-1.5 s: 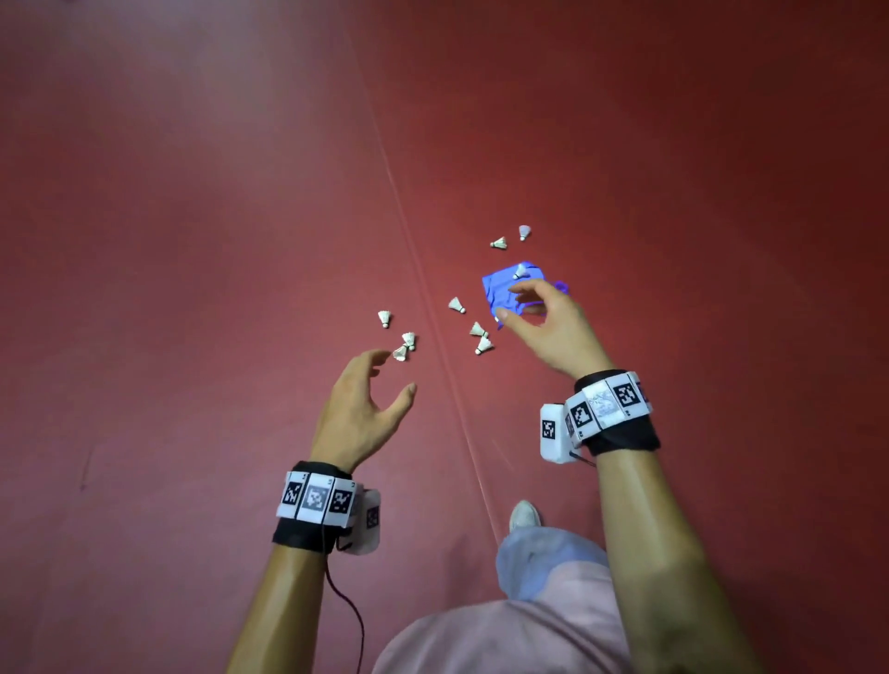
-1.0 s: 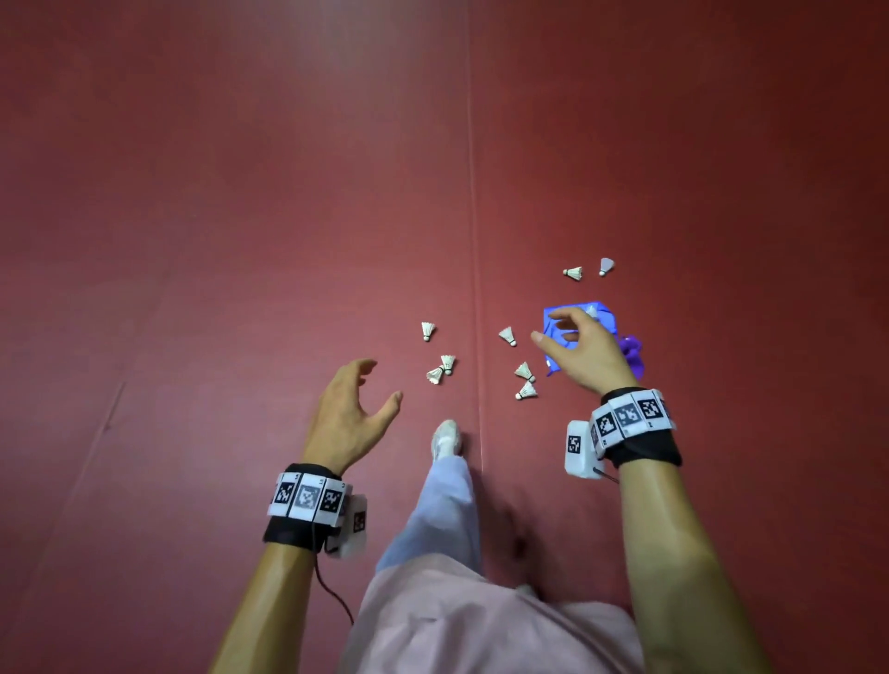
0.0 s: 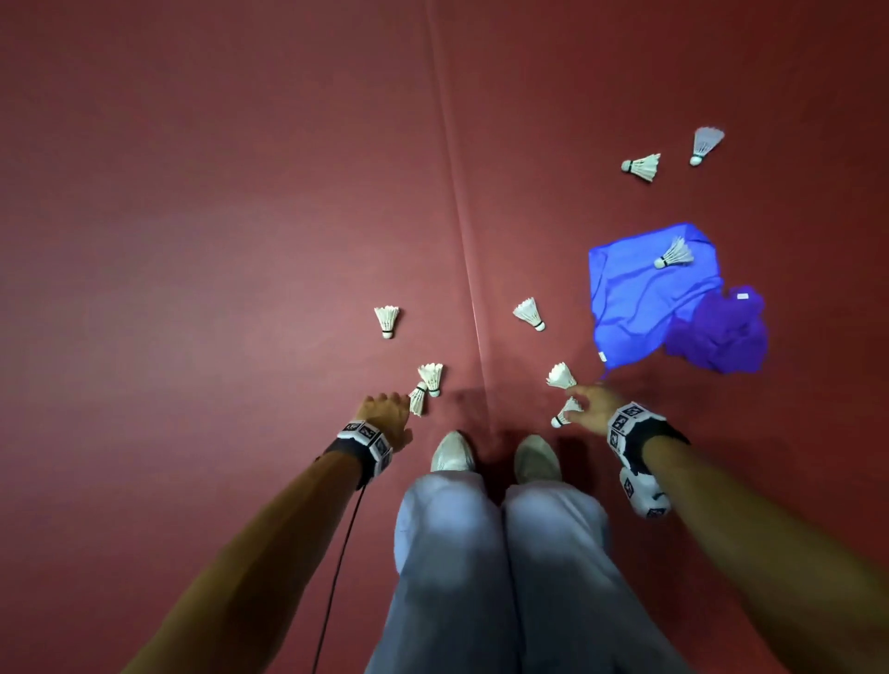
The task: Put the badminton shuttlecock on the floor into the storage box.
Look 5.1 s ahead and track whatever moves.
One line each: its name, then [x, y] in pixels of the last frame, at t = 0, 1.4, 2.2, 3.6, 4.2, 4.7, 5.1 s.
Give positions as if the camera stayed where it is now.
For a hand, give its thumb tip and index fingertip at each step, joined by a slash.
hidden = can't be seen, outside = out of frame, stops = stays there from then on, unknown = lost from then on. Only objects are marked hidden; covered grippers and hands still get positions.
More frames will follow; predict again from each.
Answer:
white feather shuttlecock: [418, 399] [536, 216] hidden hidden hidden hidden hidden
white feather shuttlecock: [561, 377] outside hidden hidden hidden hidden hidden
left hand: [412, 426]/[401, 398] [604, 299]/[553, 194] unknown
right hand: [563, 418]/[563, 396] outside unknown

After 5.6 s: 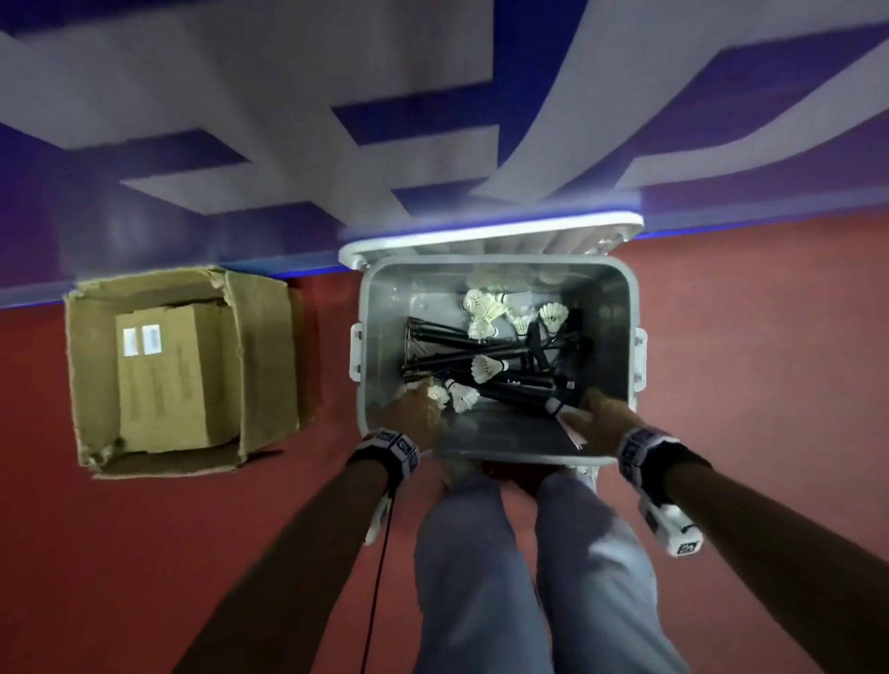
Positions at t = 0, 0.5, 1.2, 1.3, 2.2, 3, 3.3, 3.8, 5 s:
white feather shuttlecock: [568, 420] [536, 400] hidden hidden hidden hidden hidden hidden hidden
left hand: [439, 418]/[428, 389] [447, 405]/[427, 366] [621, 233]/[533, 153] outside unknown
right hand: [564, 416]/[580, 411] [557, 393]/[571, 380] [745, 217]/[781, 147] unknown

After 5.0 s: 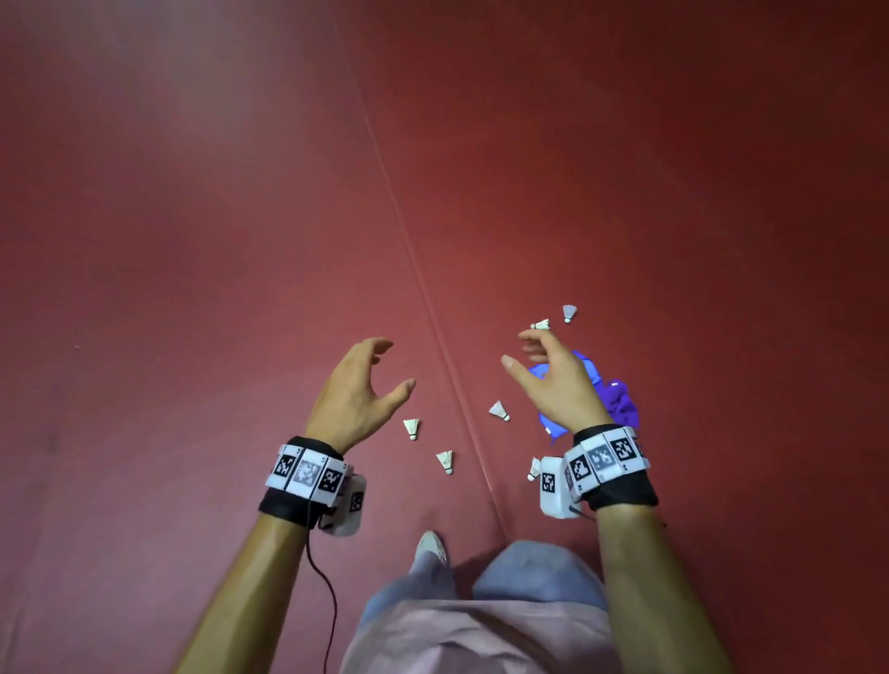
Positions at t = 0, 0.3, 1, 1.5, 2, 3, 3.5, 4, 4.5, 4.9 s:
white feather shuttlecock: [411, 428] [411, 428] [411, 428] [411, 428] [413, 430] [474, 344] [544, 286] [691, 377] outside outside
white feather shuttlecock: [499, 410] [499, 410] [499, 410] [499, 410] [497, 413] [535, 352] [614, 326] [824, 502] outside hidden
left hand: [413, 382]/[391, 345] [445, 310]/[432, 280] [423, 353]/[415, 339] [411, 422]/[408, 413] [415, 439]/[415, 432] [474, 350]/[472, 337] [534, 295]/[555, 254] [658, 391]/[720, 359] outside unknown
right hand: [506, 361]/[518, 341] [527, 329]/[540, 319] [495, 377]/[509, 375] [501, 426]/[505, 420] [495, 433]/[495, 424] [536, 351]/[540, 346] [610, 332]/[613, 320] [838, 515]/[846, 520] unknown

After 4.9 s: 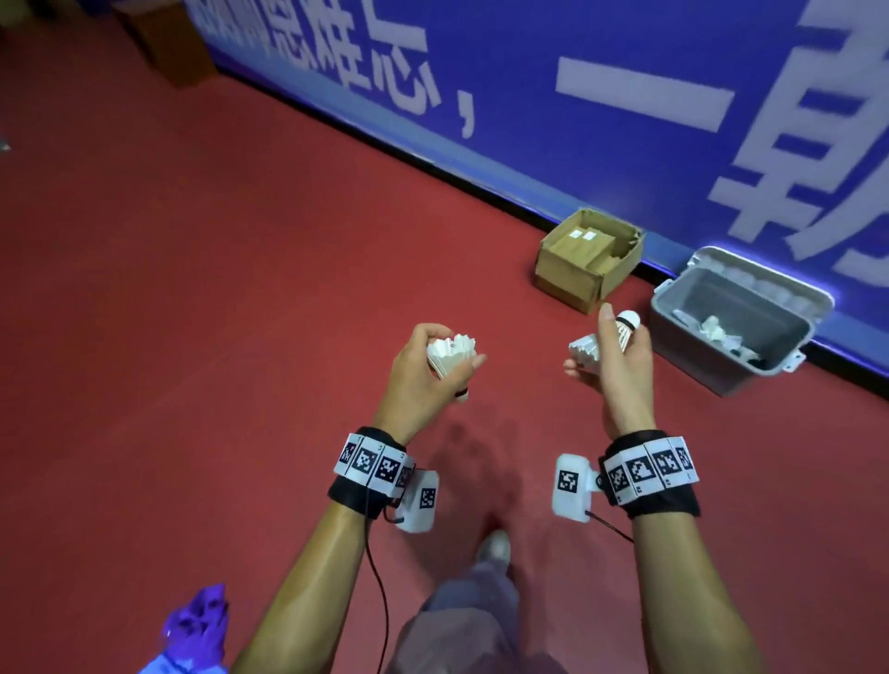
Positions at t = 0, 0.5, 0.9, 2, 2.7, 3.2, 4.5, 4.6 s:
white feather shuttlecock: [451, 360] [673, 199] [816, 129] [835, 153] [711, 303] [737, 278] hidden hidden
white feather shuttlecock: [603, 341] [797, 234] outside [875, 218] [758, 353] [724, 334] stops
left hand: [478, 362]/[450, 341] [688, 212]/[669, 197] [828, 138]/[807, 141] [835, 157]/[812, 169] [709, 308]/[701, 304] [737, 284]/[732, 281] outside outside
right hand: [604, 305]/[605, 321] [796, 211]/[789, 223] outside [885, 197]/[885, 204] [770, 333]/[775, 339] [781, 307]/[787, 313] outside outside

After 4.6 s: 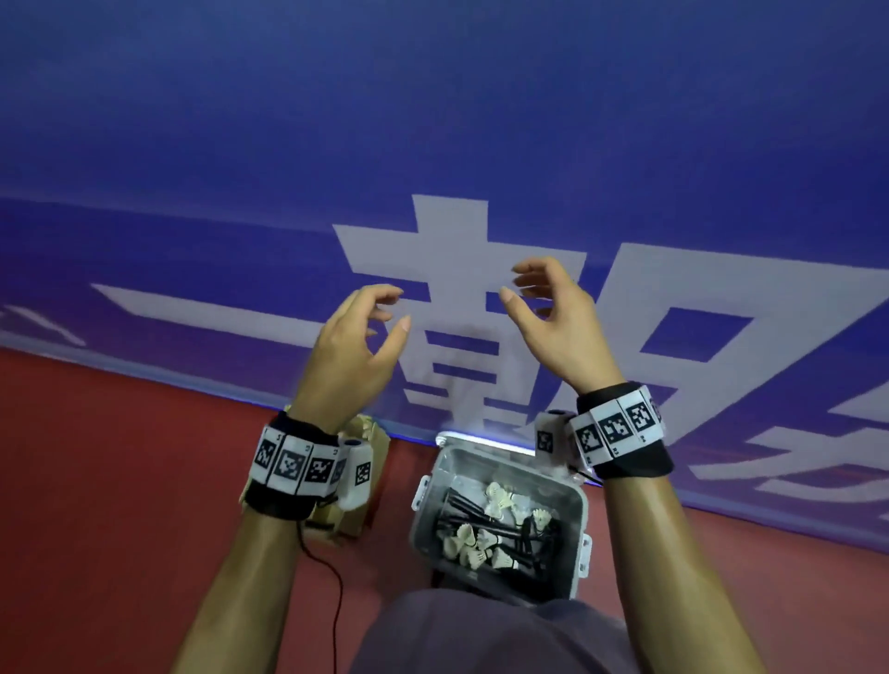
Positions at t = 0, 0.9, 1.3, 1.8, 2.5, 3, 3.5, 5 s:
left hand: [404, 322]/[400, 299] outside unknown
right hand: [506, 291]/[516, 272] outside unknown

